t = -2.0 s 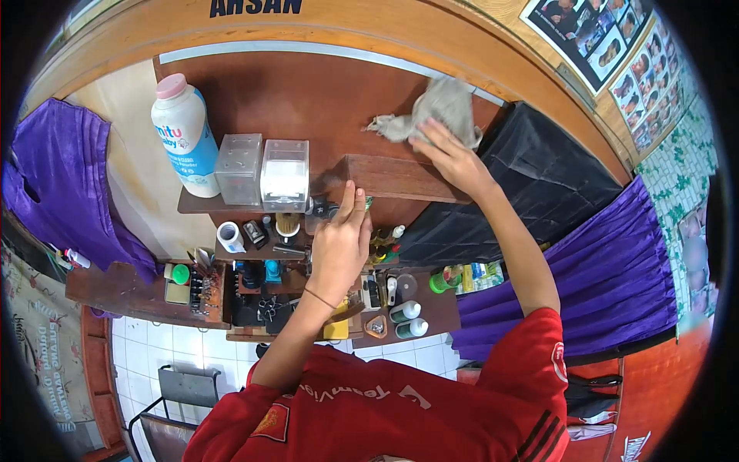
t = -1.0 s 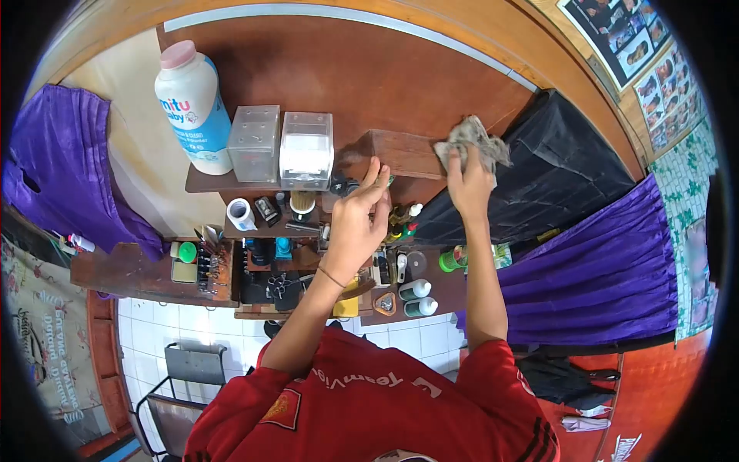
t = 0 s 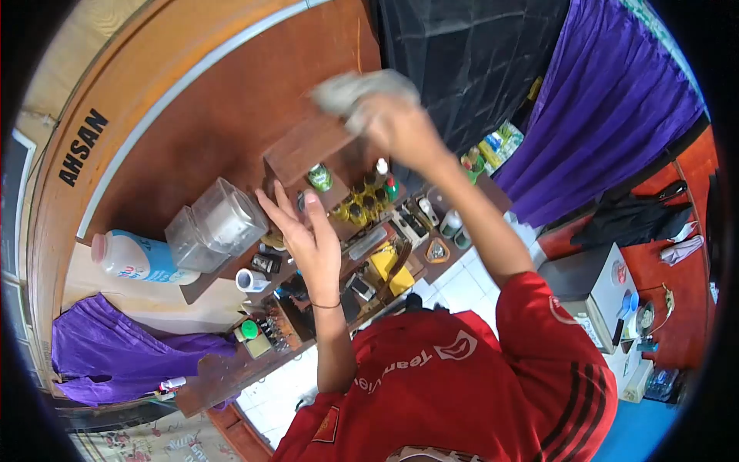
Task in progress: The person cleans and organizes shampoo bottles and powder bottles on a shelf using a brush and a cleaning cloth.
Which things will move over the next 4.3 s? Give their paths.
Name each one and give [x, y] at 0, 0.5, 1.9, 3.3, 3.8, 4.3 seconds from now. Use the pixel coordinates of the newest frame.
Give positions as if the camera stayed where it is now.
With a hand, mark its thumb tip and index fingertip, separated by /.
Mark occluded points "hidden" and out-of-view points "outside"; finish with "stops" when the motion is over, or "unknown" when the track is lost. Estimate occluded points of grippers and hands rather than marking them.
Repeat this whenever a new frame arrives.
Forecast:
grey cleaning cloth: [364, 95] [419, 226] [398, 265] [265, 222] [241, 259] [240, 317]
white massage oil bottle with green label: [464, 237] [464, 237] [466, 241] [355, 246] [390, 258] [357, 317]
left hand: [309, 195]/[260, 188] [421, 217]/[419, 222] [398, 258]/[387, 260] [291, 261]/[274, 213] [216, 288]/[230, 249] [214, 344]/[245, 305]
right hand: [367, 123]/[363, 106] [426, 246]/[421, 227] [470, 243]/[479, 234] [402, 315]/[433, 231] [452, 308]/[428, 238] [426, 324]/[419, 244]

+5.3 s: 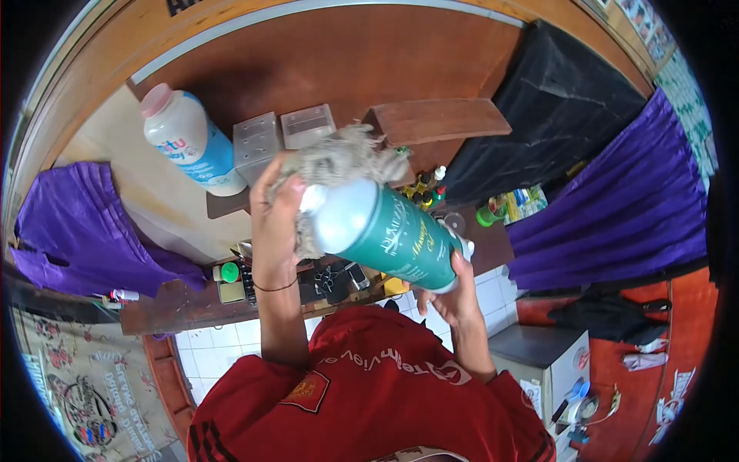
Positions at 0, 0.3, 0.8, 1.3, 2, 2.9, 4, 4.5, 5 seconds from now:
grey cleaning cloth: [337, 164] [308, 147] [403, 228] [394, 252] [386, 240] [355, 249] [352, 271] [342, 252] [343, 267]
white massage oil bottle with green label: [387, 233] [383, 223] [384, 282] [386, 302] [386, 290] [384, 279] [386, 284] [375, 283] [379, 275]
left hand: [291, 172]/[295, 151] [272, 166]/[277, 158] [388, 226]/[386, 206] [384, 267]/[394, 236] [359, 273]/[376, 228] [338, 270]/[353, 232] [359, 286]/[354, 247] [351, 257]/[355, 240] [326, 252]/[346, 236]
right hand: [453, 253]/[434, 228] [402, 279]/[459, 218] [367, 315]/[376, 244] [374, 334]/[366, 279] [374, 328]/[373, 257] [366, 313]/[408, 253] [362, 324]/[400, 255] [356, 324]/[387, 253] [357, 319]/[391, 249]

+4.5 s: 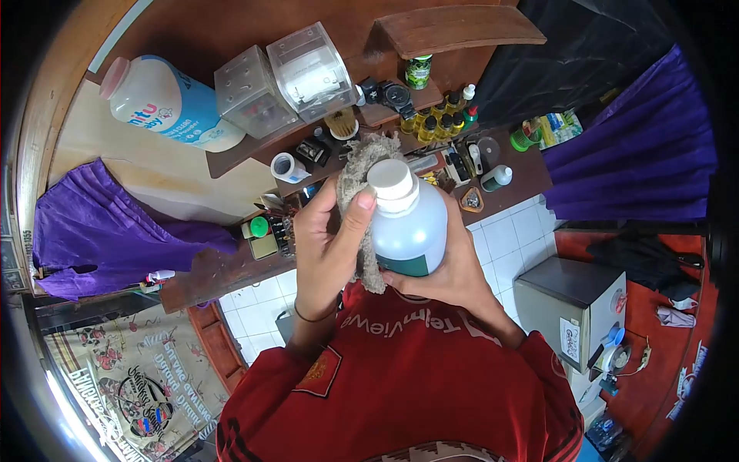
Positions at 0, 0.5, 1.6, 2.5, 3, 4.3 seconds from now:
grey cleaning cloth: [360, 191] [365, 209] [373, 230] [364, 248] [369, 247] [369, 237]
left hand: [372, 195]/[375, 172] [340, 192]/[364, 169] [375, 223]/[363, 179] [366, 227]/[372, 182] stops
right hand: [389, 275]/[420, 184] [390, 270]/[424, 179] [393, 264]/[434, 188] [401, 286]/[420, 182] stops

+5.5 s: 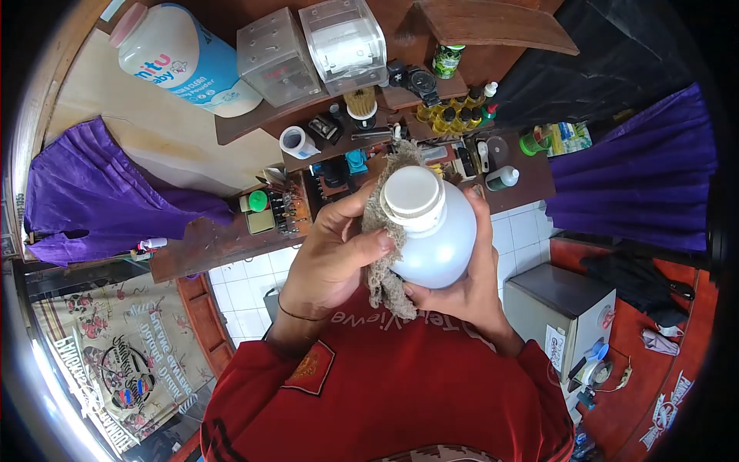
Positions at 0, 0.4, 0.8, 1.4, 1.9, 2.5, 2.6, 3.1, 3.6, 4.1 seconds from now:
grey cleaning cloth: [383, 231] [388, 240] [406, 235] [413, 244] [398, 241] [425, 248] [422, 252] [425, 252] [402, 236] [390, 228]
white massage oil bottle with green label: [430, 229] [434, 229] [456, 240] [464, 248] [440, 227] [468, 235] [464, 239] [469, 243] [443, 221] [439, 219]
left hand: [386, 246]/[393, 180] [379, 233]/[405, 186] [413, 245]/[432, 192] [428, 242]/[446, 201] [394, 209]/[411, 180] [436, 231]/[444, 189] [437, 237]/[443, 188] [434, 237]/[449, 199] [406, 204]/[417, 181] [388, 189]/[409, 164]
right hand: [404, 286]/[457, 189] [410, 289]/[457, 181] [449, 298]/[453, 180] [489, 283]/[439, 190] [480, 236]/[435, 178] [489, 264]/[449, 185] [484, 272]/[441, 191] [485, 265]/[433, 195] [455, 256]/[447, 175] [439, 260]/[443, 170]

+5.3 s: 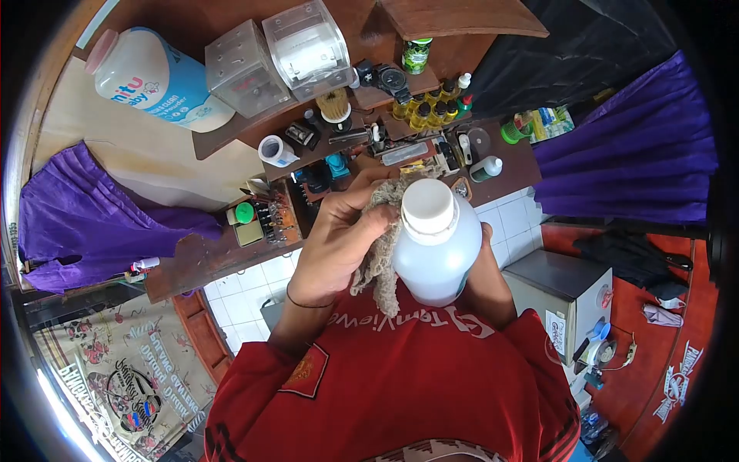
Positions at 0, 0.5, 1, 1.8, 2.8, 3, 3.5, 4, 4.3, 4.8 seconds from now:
grey cleaning cloth: [381, 240] [406, 200] [372, 195] [353, 187] [386, 210] [380, 231] [342, 244] [315, 233] [314, 216] [372, 220]
white massage oil bottle with green label: [436, 243] [427, 254] [416, 244] [404, 232] [418, 199] [409, 217] [392, 231] [388, 218] [373, 200] [365, 168]
left hand: [394, 207]/[414, 196] [424, 218]/[421, 169] [370, 178]/[383, 165] [339, 174]/[360, 175] [402, 222]/[378, 162] [401, 204]/[392, 161] [350, 197]/[375, 169] [308, 167]/[351, 138] [282, 144]/[315, 131] [353, 175]/[346, 155]
right hand: [473, 241]/[396, 198] [458, 246]/[385, 195] [444, 254]/[396, 196] [394, 273]/[392, 189] [415, 209]/[435, 158] [410, 223]/[403, 169] [419, 207]/[410, 185] [455, 228]/[405, 208] [434, 255]/[444, 187] [441, 202]/[405, 193]

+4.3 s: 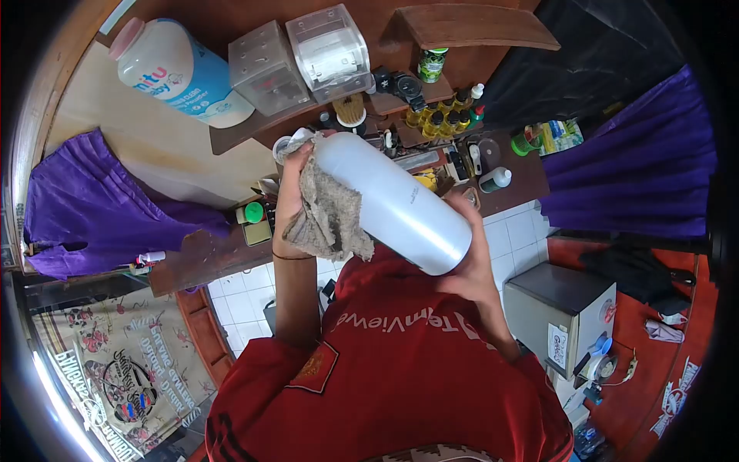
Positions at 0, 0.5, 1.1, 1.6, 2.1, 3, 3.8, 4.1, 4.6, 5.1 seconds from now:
grey cleaning cloth: [328, 215] [384, 222] [389, 277] [335, 242] [354, 298] [342, 278] [332, 286] [339, 279] [331, 274] [334, 270]
white massage oil bottle with green label: [387, 202] [379, 172] [350, 203] [377, 208] [379, 233] [362, 230] [358, 243] [363, 241] [360, 243] [365, 237]
clear plastic box with white paper roll: [330, 53] [330, 53] [330, 53] [330, 53] [330, 53] [330, 53] [379, 21] [341, 36] [317, 50] [319, 51]
left hand: [300, 143]/[333, 132] [368, 177]/[361, 158] [401, 268]/[380, 185] [314, 204]/[310, 134] [355, 290]/[328, 156] [345, 262]/[340, 187] [353, 286]/[321, 192] [357, 280]/[332, 186] [358, 282]/[330, 188] [362, 277]/[336, 184]
right hand: [444, 258]/[455, 193] [452, 207]/[417, 198] [447, 245]/[409, 200] [476, 248]/[446, 185] [448, 223]/[407, 237] [423, 145]/[421, 110] [369, 50]/[434, 5] [327, 71]/[378, 9] [300, 88]/[342, 22] [413, 95]/[417, 55]

